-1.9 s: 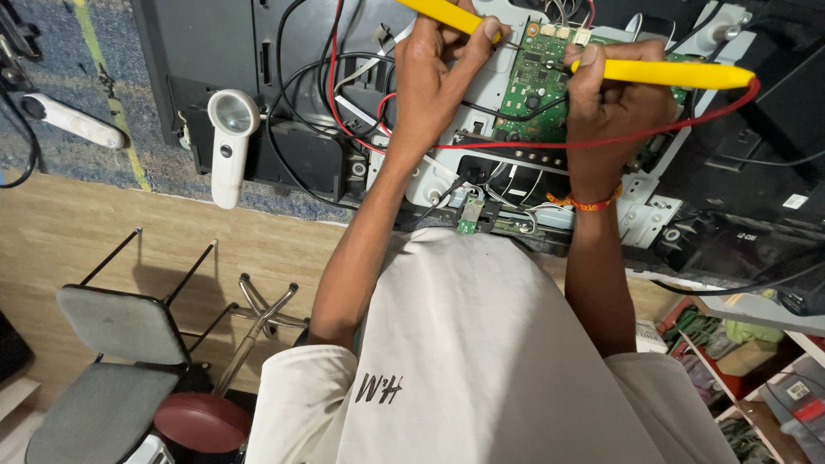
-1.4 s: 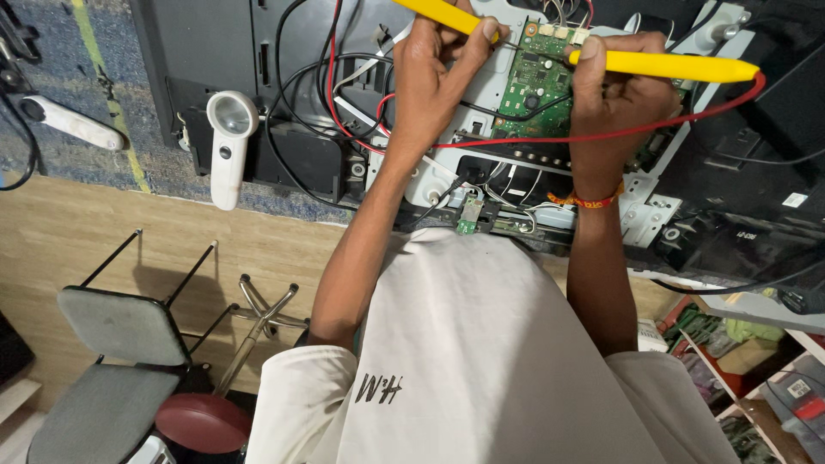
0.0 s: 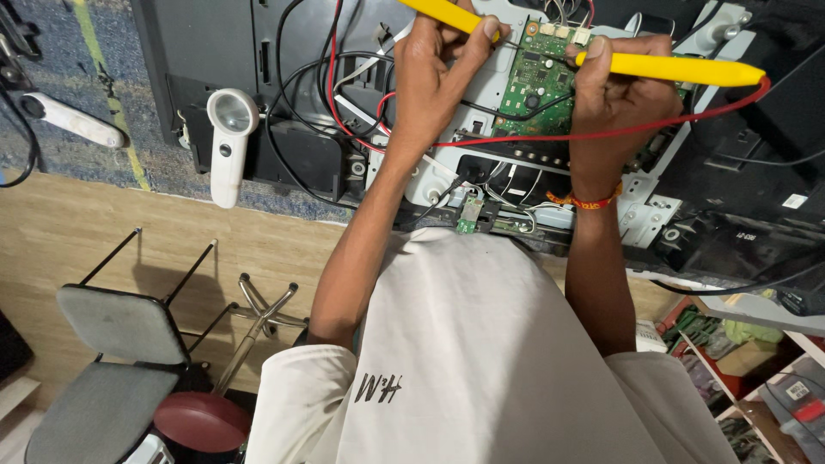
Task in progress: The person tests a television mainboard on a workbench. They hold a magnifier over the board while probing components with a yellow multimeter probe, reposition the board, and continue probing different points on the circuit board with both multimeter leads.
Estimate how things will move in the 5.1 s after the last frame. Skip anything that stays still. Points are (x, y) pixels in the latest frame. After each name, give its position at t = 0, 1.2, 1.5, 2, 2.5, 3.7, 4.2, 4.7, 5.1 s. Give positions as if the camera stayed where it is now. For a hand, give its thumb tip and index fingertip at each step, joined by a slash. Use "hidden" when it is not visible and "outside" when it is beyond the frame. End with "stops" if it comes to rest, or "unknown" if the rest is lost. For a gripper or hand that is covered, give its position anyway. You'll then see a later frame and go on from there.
yellow multimeter probe with red lead: (669, 68) (663, 68) (657, 70) (655, 67) (656, 64) stops
right hand: (601, 42)/(598, 57) (595, 43)/(593, 57) (588, 44)/(589, 58) (584, 45)/(587, 56) stops

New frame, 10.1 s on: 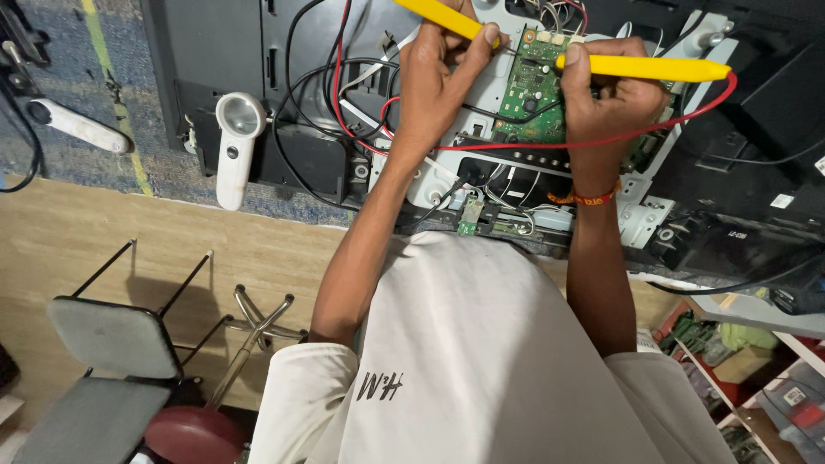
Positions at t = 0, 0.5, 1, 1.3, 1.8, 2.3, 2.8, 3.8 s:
yellow multimeter probe with black lead: (443, 17) outside outside outside stops
yellow multimeter probe with red lead: (643, 68) (636, 41) (642, 23) (640, 20) (644, 15) stops
left hand: (488, 32)/(477, 26) (490, 10)/(475, 2) outside outside outside outside outside outside
right hand: (575, 45)/(581, 59) (575, 27)/(577, 36) (579, 12)/(581, 22) stops

